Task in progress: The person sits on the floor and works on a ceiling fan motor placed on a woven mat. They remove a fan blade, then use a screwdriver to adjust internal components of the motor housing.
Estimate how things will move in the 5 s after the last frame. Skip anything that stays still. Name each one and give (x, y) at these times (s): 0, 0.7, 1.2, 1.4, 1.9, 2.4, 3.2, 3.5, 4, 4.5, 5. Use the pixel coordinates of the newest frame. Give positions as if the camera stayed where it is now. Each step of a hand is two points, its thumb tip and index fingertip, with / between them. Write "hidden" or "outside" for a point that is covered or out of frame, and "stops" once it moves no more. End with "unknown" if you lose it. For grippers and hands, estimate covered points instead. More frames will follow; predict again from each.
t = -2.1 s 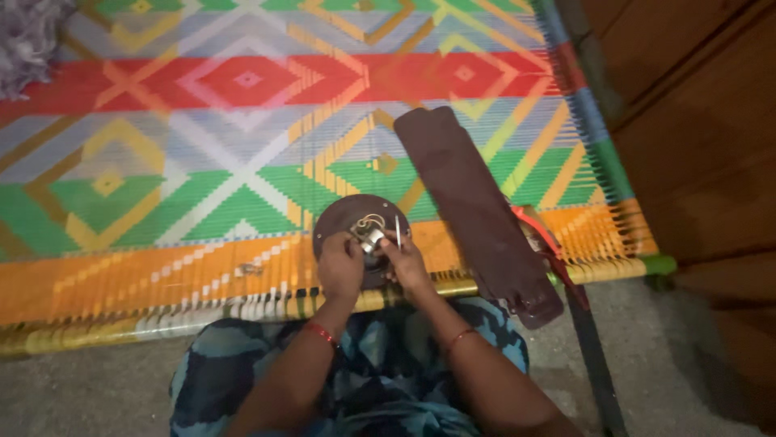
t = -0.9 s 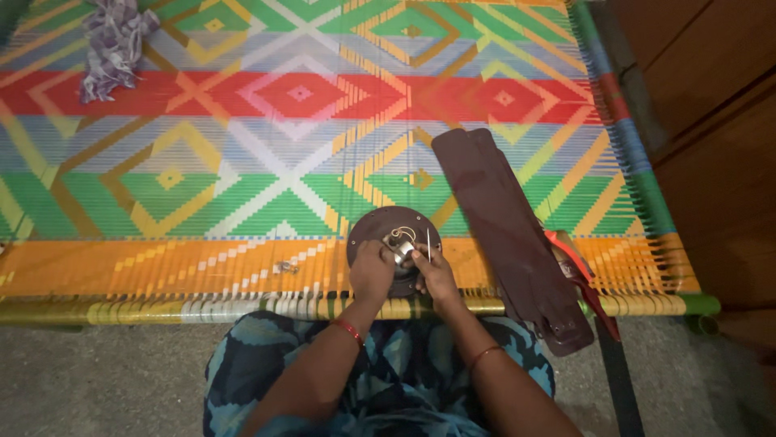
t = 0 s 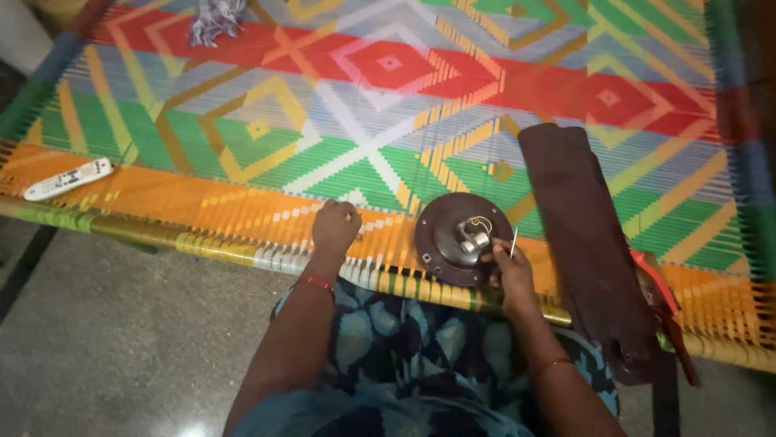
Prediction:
left hand: (357, 215)/(355, 215) (360, 223)/(358, 221) (361, 227)/(358, 224) (358, 223)/(357, 223) (359, 223)/(359, 222) (363, 218)/(367, 219) (364, 223)/(365, 222) (369, 226)/(364, 223) (368, 226)/(367, 225) (359, 231)/(356, 222) (357, 205)/(355, 201)

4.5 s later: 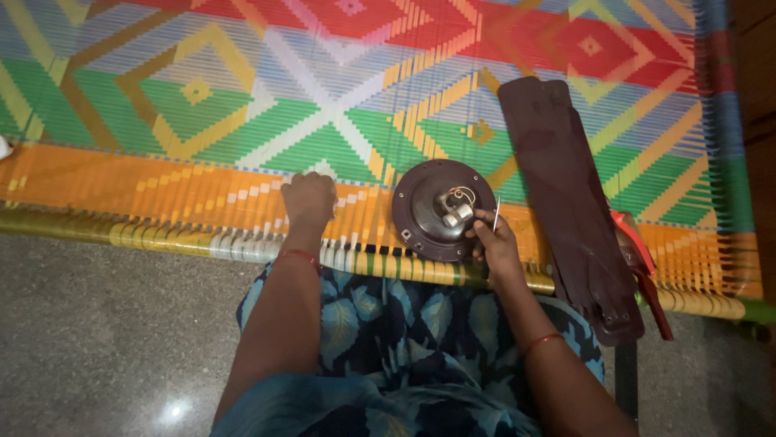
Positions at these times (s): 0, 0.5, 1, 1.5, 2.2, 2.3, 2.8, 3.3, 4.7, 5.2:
black-handled screwdriver: (496, 221) (497, 221) (457, 259) (356, 330) (350, 385) (384, 366) (512, 297) (502, 239) (476, 207) (479, 204)
left hand: (330, 204)/(325, 194) (325, 175)/(323, 171) (386, 180)/(385, 176) (434, 217)/(435, 219) (402, 210)/(404, 213) (402, 220)/(409, 215) (416, 244)/(410, 233) (409, 259)/(406, 240) (448, 227)/(448, 200) (446, 229)/(449, 204)
right hand: (477, 224)/(475, 215) (479, 223)/(476, 214) (441, 255)/(442, 233) (371, 329)/(341, 287) (356, 376)/(329, 348) (366, 361)/(357, 323) (488, 309)/(501, 280) (490, 251)/(488, 237) (456, 210)/(466, 207) (459, 210)/(470, 202)

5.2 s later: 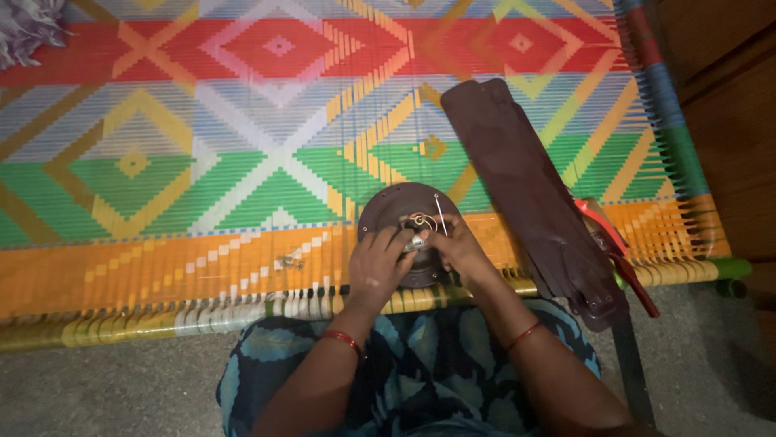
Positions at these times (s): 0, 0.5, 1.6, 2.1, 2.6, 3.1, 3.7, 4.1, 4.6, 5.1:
left hand: (413, 257)/(410, 232) (415, 255)/(409, 233) (419, 238)/(416, 247) (418, 236)/(418, 246) (418, 241)/(413, 247) (421, 241)/(416, 250) (422, 245)/(416, 252) (417, 247)/(417, 240) (401, 243)/(391, 244) (414, 240)/(413, 236)
right hand: (423, 233)/(434, 221) (421, 229)/(434, 218) (428, 228)/(428, 214) (425, 226)/(421, 216) (422, 227)/(423, 222) (421, 232)/(420, 221) (424, 231)/(427, 230) (424, 240)/(425, 230) (428, 244)/(429, 229) (427, 249)/(426, 209)

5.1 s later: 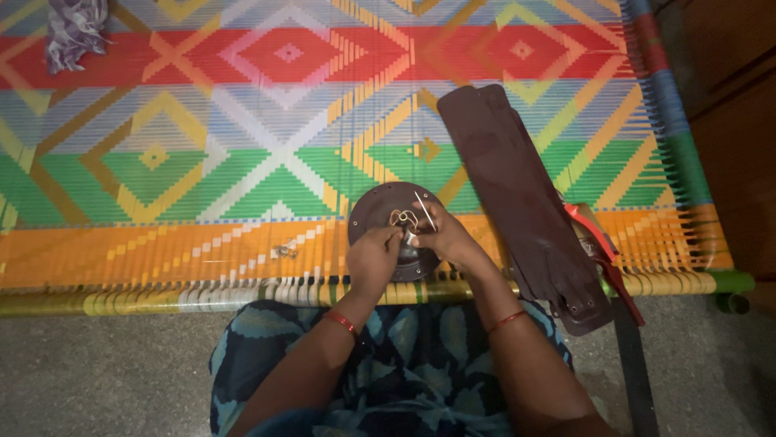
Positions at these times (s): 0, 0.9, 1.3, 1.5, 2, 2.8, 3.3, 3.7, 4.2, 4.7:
black-handled screwdriver: (429, 217) (434, 216) (447, 211) (451, 207) (446, 205) (446, 216) (438, 235) (426, 239) (441, 234) (458, 221)
silver cylindrical capacitor with wires: (410, 238) (412, 235) (417, 231) (427, 229) (417, 225) (410, 209) (424, 218) (419, 224) (428, 217) (428, 206)
left hand: (399, 234)/(399, 230) (403, 233)/(395, 236) (406, 233)/(399, 236) (407, 237)/(400, 238) (390, 251)/(392, 237) (396, 260)/(393, 242) (394, 250)/(385, 231) (401, 258)/(379, 221) (375, 234)/(375, 222) (372, 234)/(374, 227)
right hand: (412, 243)/(415, 206) (413, 234)/(422, 210) (424, 226)/(431, 208) (428, 216)/(430, 204) (424, 207)/(427, 196) (428, 221)/(432, 217) (419, 246)/(423, 236) (408, 249)/(404, 234) (426, 243)/(423, 228) (440, 228)/(437, 216)

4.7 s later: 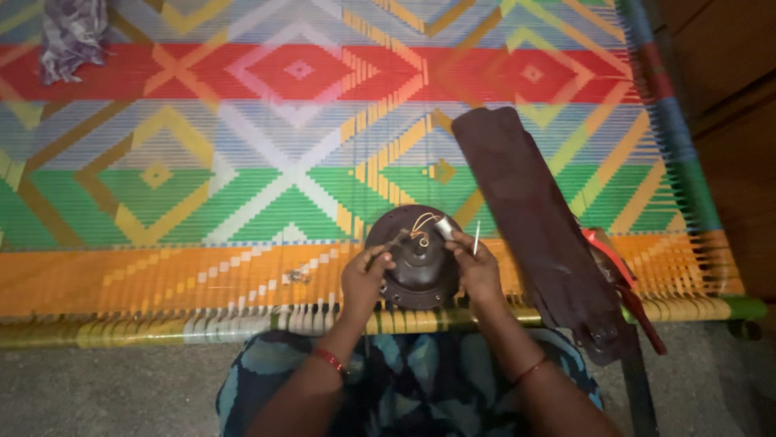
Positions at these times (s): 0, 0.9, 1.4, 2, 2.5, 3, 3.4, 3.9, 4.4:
black-handled screwdriver: (475, 244) (489, 242) (483, 228) (481, 232) (456, 251) (461, 248) (471, 236) (467, 255) (442, 253)
silver cylindrical capacitor with wires: (445, 228) (439, 248) (439, 248) (441, 248) (433, 251) (442, 230) (430, 217) stops
left hand: (386, 256)/(387, 249) (383, 253)/(388, 260) (387, 252)/(390, 258) (389, 253)/(390, 258) (389, 254)/(390, 254) (394, 253)/(395, 239) (396, 254)/(395, 236) (403, 257)/(404, 238) (402, 250)/(409, 234)
right hand: (457, 251)/(453, 238) (489, 232)/(490, 213) (484, 227)/(483, 202) (468, 230)/(459, 228) (429, 256)/(454, 232) (448, 243)/(464, 230) (456, 232)/(465, 223) (449, 249)/(456, 243) (428, 244)/(438, 234)

